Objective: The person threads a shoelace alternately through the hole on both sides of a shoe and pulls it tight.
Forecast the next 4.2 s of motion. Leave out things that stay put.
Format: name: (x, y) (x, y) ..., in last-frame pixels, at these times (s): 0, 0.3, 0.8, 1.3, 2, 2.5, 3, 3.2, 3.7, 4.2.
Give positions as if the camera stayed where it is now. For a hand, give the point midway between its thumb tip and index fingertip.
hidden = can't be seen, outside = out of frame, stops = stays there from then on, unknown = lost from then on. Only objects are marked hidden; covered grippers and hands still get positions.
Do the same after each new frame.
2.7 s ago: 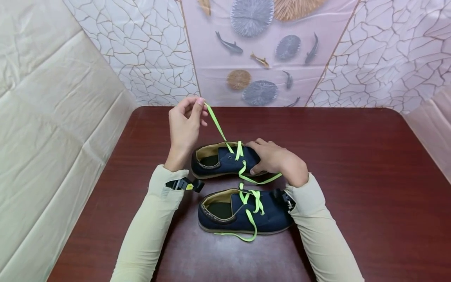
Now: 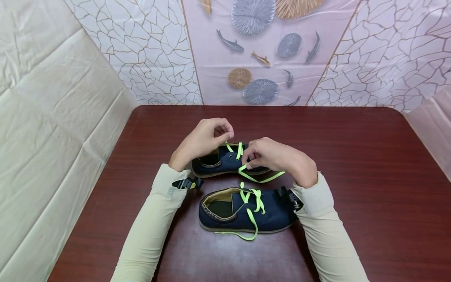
neon green shoelace: (242, 164) (245, 165) (243, 160) (237, 148) (238, 144) (233, 152) (238, 152) (241, 153) (242, 153) (245, 157)
left hand: (237, 135) (241, 140) (246, 162) (238, 144) (216, 132) (228, 123) (243, 127) (242, 133) (239, 145) (245, 147)
right hand: (250, 167) (254, 170) (251, 164) (250, 149) (254, 145) (247, 135) (241, 135) (242, 134) (243, 135) (247, 141)

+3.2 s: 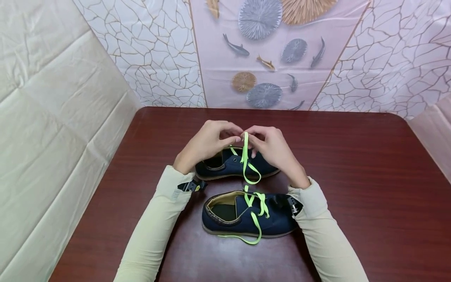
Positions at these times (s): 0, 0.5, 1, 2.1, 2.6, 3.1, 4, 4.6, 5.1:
navy blue shoe: (239, 166) (238, 166) (245, 169) (248, 173) (248, 172) (248, 171) (246, 171) stops
neon green shoelace: (245, 156) (246, 156) (249, 160) (251, 164) (251, 163) (252, 160) (249, 156) (246, 154) (246, 158)
left hand: (246, 136) (243, 148) (249, 150) (251, 158) (252, 158) (249, 150) (243, 133) (229, 111) (235, 115)
right hand: (247, 137) (248, 138) (252, 144) (253, 154) (252, 151) (253, 143) (253, 149) (257, 151) (257, 150)

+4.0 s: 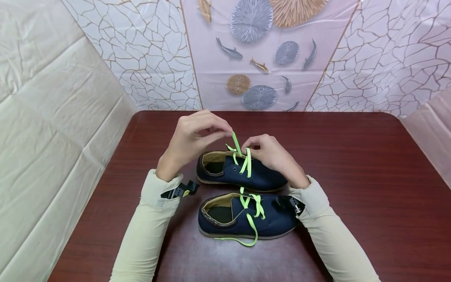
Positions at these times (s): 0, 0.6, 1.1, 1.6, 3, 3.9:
left hand: (235, 135) (221, 113) (227, 117) (233, 130) (230, 172) (234, 168)
right hand: (248, 150) (252, 152) (252, 151) (239, 135) (241, 153) (242, 158)

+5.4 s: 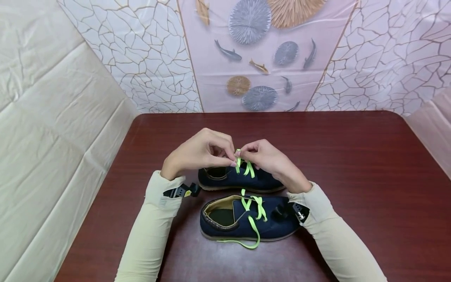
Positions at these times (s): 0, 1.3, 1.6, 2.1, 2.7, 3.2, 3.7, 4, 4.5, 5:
navy blue shoe: (242, 175) (242, 175) (246, 173) (246, 169) (249, 169) stops
left hand: (240, 165) (229, 150) (229, 157) (227, 180) (218, 186) (230, 150) (226, 150) (227, 148) (227, 148) (216, 154)
right hand: (242, 156) (249, 174) (253, 173) (256, 169) (257, 166) (272, 168) (281, 165) (281, 166) (282, 163) (287, 167)

